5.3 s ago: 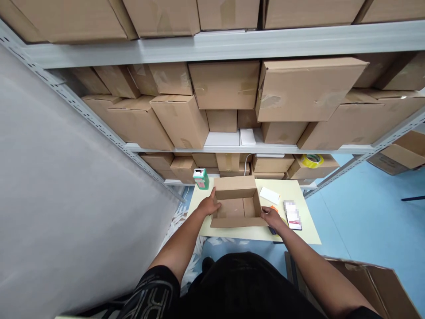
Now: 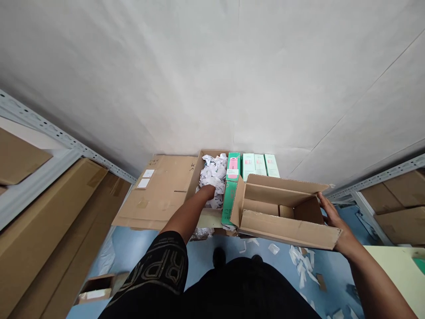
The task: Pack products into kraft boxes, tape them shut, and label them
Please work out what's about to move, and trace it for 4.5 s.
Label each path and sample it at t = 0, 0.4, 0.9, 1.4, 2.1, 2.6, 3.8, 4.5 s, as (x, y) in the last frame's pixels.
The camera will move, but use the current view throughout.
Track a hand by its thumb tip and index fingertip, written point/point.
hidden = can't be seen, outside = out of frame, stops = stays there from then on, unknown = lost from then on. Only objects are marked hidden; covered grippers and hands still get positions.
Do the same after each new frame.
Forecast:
kraft cardboard box: (284, 211) (283, 209) (286, 215) (290, 219) outside outside outside outside
green product box: (420, 265) (420, 265) (420, 265) (420, 265) (420, 265) (420, 265) (420, 265) outside
crumpled white paper: hidden (206, 172) (286, 196) (273, 216) (306, 244) outside outside outside
left hand: (214, 199)/(215, 193) (212, 173)/(211, 172) (272, 204)/(288, 208) (238, 201)/(231, 179) (284, 263)/(293, 218) outside/(424, 290) outside outside

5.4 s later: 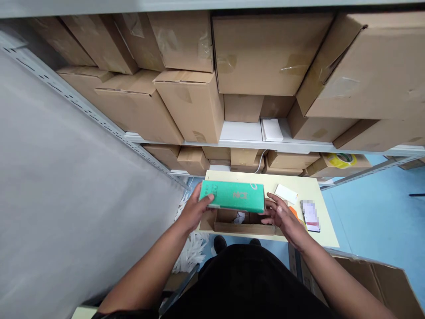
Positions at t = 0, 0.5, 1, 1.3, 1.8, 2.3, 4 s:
kraft cardboard box: (240, 221) (247, 225) (246, 222) (245, 222) (247, 219) (247, 219) (248, 212)
green product box: (232, 196) (256, 210) (252, 208) (250, 215) (249, 215) (248, 217) (241, 208)
left hand: (213, 194)/(212, 183) (229, 229)/(227, 206) (223, 239)/(224, 243) (230, 237)/(228, 232) (229, 233)/(232, 204) (230, 226)/(232, 209) unknown
right hand: (276, 206)/(266, 195) (275, 209)/(269, 202) (271, 207)/(265, 201) (266, 213)/(263, 199) (263, 213)/(267, 195) (263, 208)/(264, 195) (270, 212)/(267, 211)

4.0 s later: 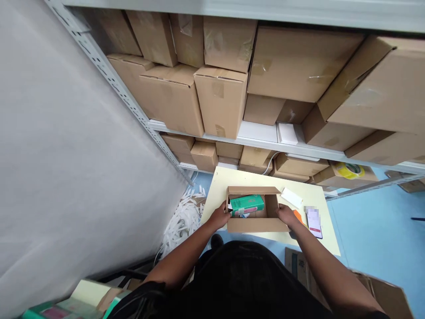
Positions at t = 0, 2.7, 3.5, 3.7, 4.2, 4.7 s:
kraft cardboard box: (254, 209) outside outside outside hidden outside
green product box: (246, 206) outside outside outside hidden outside
crumpled white paper: (244, 214) outside hidden hidden hidden hidden
right hand: (276, 211)/(272, 210) outside outside outside outside outside

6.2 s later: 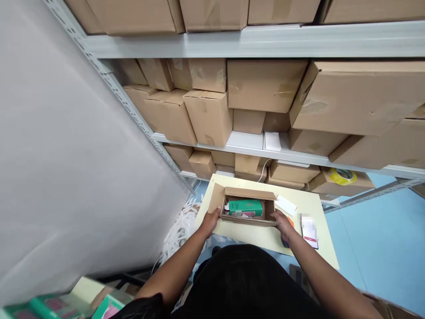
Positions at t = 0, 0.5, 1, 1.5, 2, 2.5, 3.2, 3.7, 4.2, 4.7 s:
green product box: (245, 208) (238, 201) (243, 201) (243, 201) (243, 201) (243, 201) hidden hidden hidden hidden
left hand: (221, 205)/(219, 202) (218, 201)/(219, 196) (225, 200)/(225, 197) (227, 213)/(234, 193) (239, 209)/(241, 191) (226, 192)/(224, 181) (225, 198)/(227, 195) stops

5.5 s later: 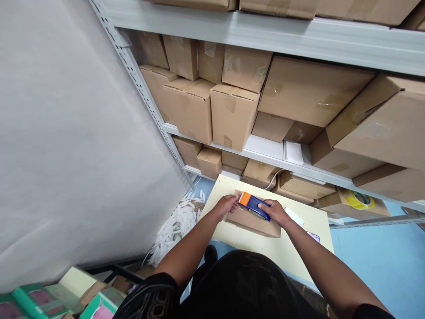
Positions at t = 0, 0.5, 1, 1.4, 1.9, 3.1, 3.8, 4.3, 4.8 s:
orange and blue tape dispenser: (254, 206) (252, 204) (259, 206) (258, 207) (257, 206) (311, 224) (296, 233) (288, 237) (292, 239)
left hand: (239, 195)/(239, 201) (241, 198)/(238, 200) (223, 195)/(221, 198) (229, 202)/(228, 206) (229, 205)/(229, 204) (235, 209)/(237, 197) (236, 209)/(238, 195) (235, 209)/(230, 194) (235, 215)/(230, 200)
right hand: (257, 205)/(262, 211) (254, 204)/(260, 211) (261, 204)/(265, 211) (257, 206)/(265, 212) (256, 205)/(265, 211) (309, 220)/(317, 230) (287, 225)/(294, 233) (284, 243)/(286, 247) (274, 241)/(277, 220)

